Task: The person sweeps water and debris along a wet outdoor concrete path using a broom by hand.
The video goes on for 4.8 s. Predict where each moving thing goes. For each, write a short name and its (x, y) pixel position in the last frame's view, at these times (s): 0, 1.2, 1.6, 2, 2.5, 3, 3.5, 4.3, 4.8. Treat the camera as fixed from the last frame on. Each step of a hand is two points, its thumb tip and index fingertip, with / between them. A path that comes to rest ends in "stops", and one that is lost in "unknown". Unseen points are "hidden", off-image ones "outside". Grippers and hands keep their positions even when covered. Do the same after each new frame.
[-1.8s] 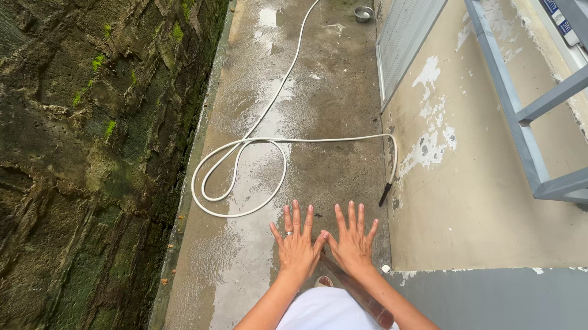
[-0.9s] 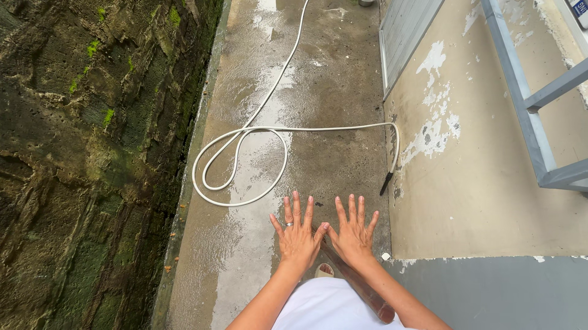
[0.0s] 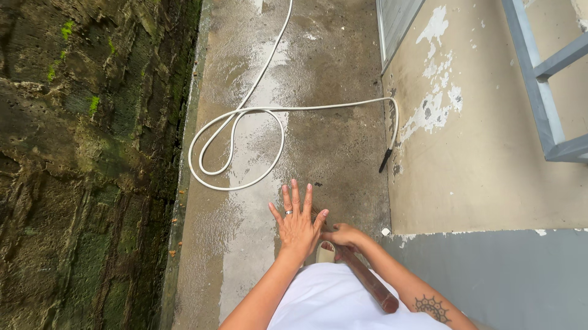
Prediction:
stick broom with wooden handle: (346, 254) (338, 253) (300, 268) (239, 320) (198, 262) (269, 211) (290, 121) outside outside
left hand: (326, 211)/(308, 185) (294, 242)/(274, 226) (251, 271)/(230, 256) outside outside/(113, 318) (198, 200)/(186, 182) (232, 89)/(219, 75) outside outside
right hand: (325, 238)/(331, 237) (344, 276)/(343, 250) (309, 285)/(305, 264) outside/(245, 313) (217, 278)/(212, 249) (271, 234)/(278, 217) (291, 138)/(300, 138) outside outside

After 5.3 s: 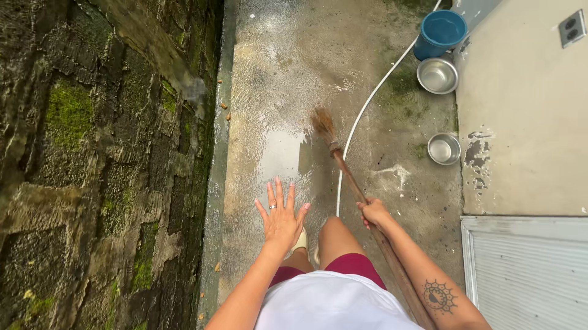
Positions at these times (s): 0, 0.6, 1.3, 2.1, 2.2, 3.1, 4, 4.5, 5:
stick broom with wooden handle: (362, 199) (314, 137) (345, 90) (386, 25) (396, 16) outside outside outside outside
left hand: (308, 206)/(290, 184) (299, 102)/(281, 89) (294, 49)/(279, 41) outside outside outside outside outside outside
right hand: (357, 203)/(359, 205) (315, 142)/(316, 138) (344, 94)/(350, 91) (387, 31)/(390, 33) (395, 22)/(398, 26) outside outside outside outside

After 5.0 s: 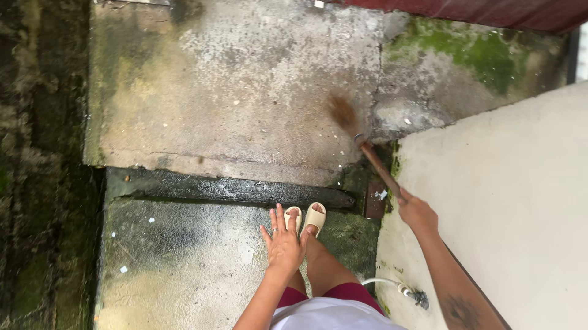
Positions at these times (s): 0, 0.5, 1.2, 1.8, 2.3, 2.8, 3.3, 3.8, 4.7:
stick broom with wooden handle: (394, 188) (302, 203) (289, 173) (387, 102) (359, 91) (415, 78) (416, 23) (264, 68) (214, 38)
left hand: (309, 229)/(292, 210) (299, 229)/(280, 213) (293, 204)/(272, 191) (296, 91)/(284, 74) (328, 61)/(317, 47) (375, 39)/(363, 24) (333, 39)/(312, 31) (244, 81)/(223, 82) (179, 99)/(162, 108)
right hand: (400, 199)/(401, 187) (308, 206)/(306, 195) (295, 179)/(289, 171) (385, 111)/(386, 116) (367, 100)/(365, 99) (419, 84)/(421, 87) (427, 28)/(425, 28) (277, 68)/(276, 66) (221, 37)/(219, 34)

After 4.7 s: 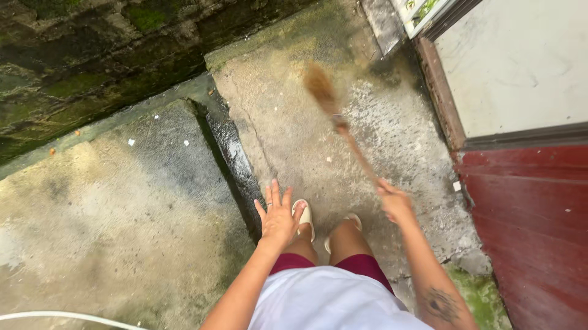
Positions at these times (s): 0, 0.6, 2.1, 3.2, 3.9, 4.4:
stick broom with wooden handle: (373, 179) (332, 131) (424, 8) outside outside outside
left hand: (303, 205)/(287, 187) (307, 134)/(288, 121) (342, 23)/(323, 16) outside outside outside
right hand: (378, 189)/(380, 180) (341, 138)/(340, 132) (431, 11)/(433, 6) outside outside outside

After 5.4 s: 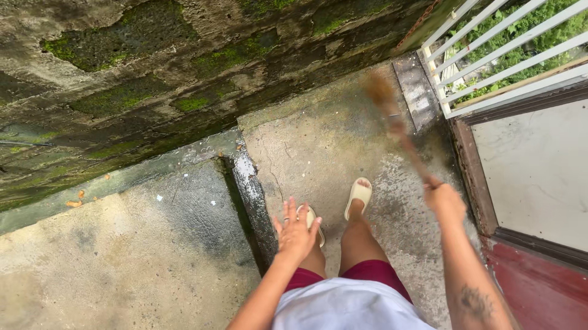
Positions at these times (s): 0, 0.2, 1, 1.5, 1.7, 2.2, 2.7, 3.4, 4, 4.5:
stick broom with wooden handle: (424, 174) (392, 168) (389, 238) (401, 199) (406, 199) (370, 188) (305, 179) (457, 188) (488, 155) (487, 192)
left hand: (319, 219)/(304, 202) (318, 221)/(304, 203) (320, 231)/(307, 214) (322, 226)/(308, 208) (321, 231)/(307, 214) (305, 219)/(291, 204) (286, 230)/(271, 217) (341, 209)/(327, 192) (432, 184)/(412, 167) (448, 175)/(425, 161)
right hand: (425, 185)/(429, 179) (394, 178)/(396, 179) (395, 243)/(400, 249) (405, 211)/(408, 202) (407, 206)/(414, 211) (387, 206)/(377, 195) (309, 185)/(310, 185) (457, 200)/(456, 193) (490, 168)/(490, 166) (503, 207)/(498, 201)

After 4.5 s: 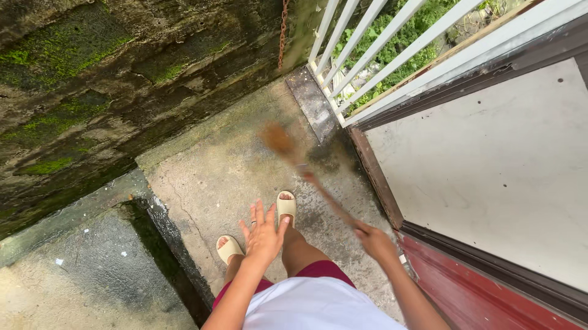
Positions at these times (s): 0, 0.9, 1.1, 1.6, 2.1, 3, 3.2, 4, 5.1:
stick broom with wooden handle: (345, 217) (249, 248) (221, 292) (163, 241) outside (127, 299) outside (129, 254) (115, 215)
left hand: (287, 220)/(272, 205) (214, 253)/(199, 248) (183, 297)/(171, 296) outside outside outside outside outside outside
right hand: (357, 232)/(357, 224) (256, 259)/(258, 246) (229, 298)/(231, 283) (172, 251)/(177, 238) outside/(195, 318) (129, 296)/(129, 286) outside (139, 264)/(141, 249) (116, 220)/(123, 214)

